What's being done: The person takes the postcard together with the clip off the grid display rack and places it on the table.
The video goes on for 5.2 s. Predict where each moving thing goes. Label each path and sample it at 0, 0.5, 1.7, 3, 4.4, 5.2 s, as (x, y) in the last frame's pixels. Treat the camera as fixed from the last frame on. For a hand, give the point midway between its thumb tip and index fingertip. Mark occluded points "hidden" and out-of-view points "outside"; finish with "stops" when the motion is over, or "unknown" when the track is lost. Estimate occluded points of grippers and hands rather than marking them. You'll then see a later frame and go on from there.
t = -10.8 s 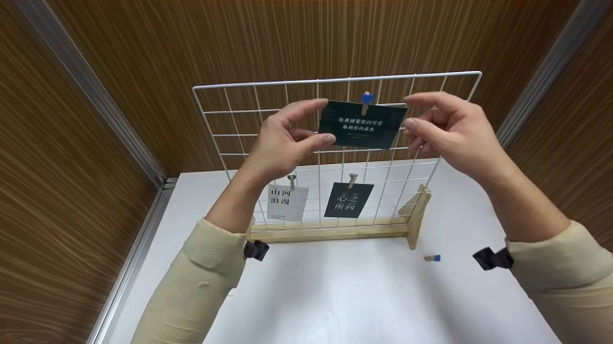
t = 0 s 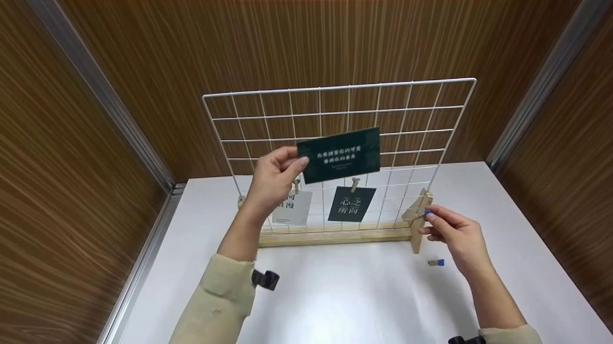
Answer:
large dark green postcard: (339, 156) (311, 194) (277, 242) (274, 265) (275, 271) (276, 271)
wooden clip with blue decoration: (422, 213) (443, 224) (452, 246) (457, 253) (455, 254) (451, 254)
left hand: (314, 156) (288, 192) (257, 239) (257, 259) (258, 265) (258, 264)
right hand: (430, 210) (448, 220) (458, 240) (462, 249) (460, 252) (456, 251)

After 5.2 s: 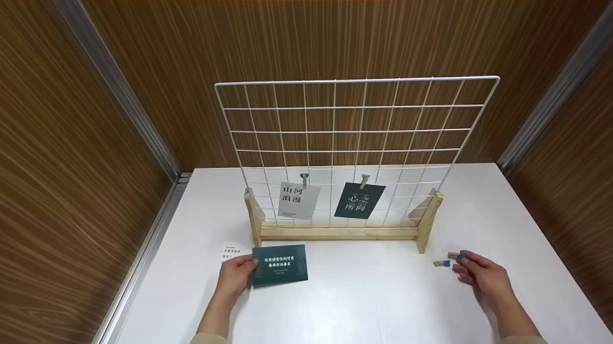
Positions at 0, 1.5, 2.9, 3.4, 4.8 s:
left hand: (262, 257) (262, 256) (255, 258) (258, 250) (282, 205)
right hand: (462, 253) (463, 255) (464, 254) (466, 255) (468, 231)

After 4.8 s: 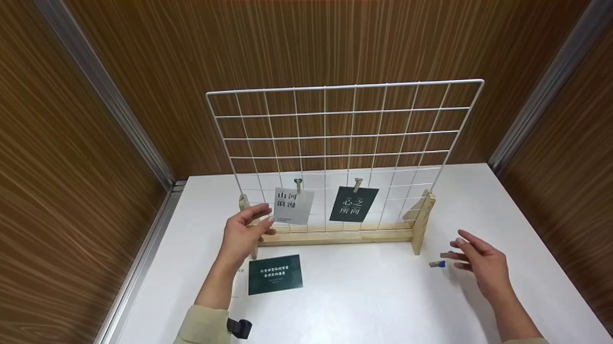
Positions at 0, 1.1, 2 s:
right hand: (461, 232) (387, 197) (328, 191)

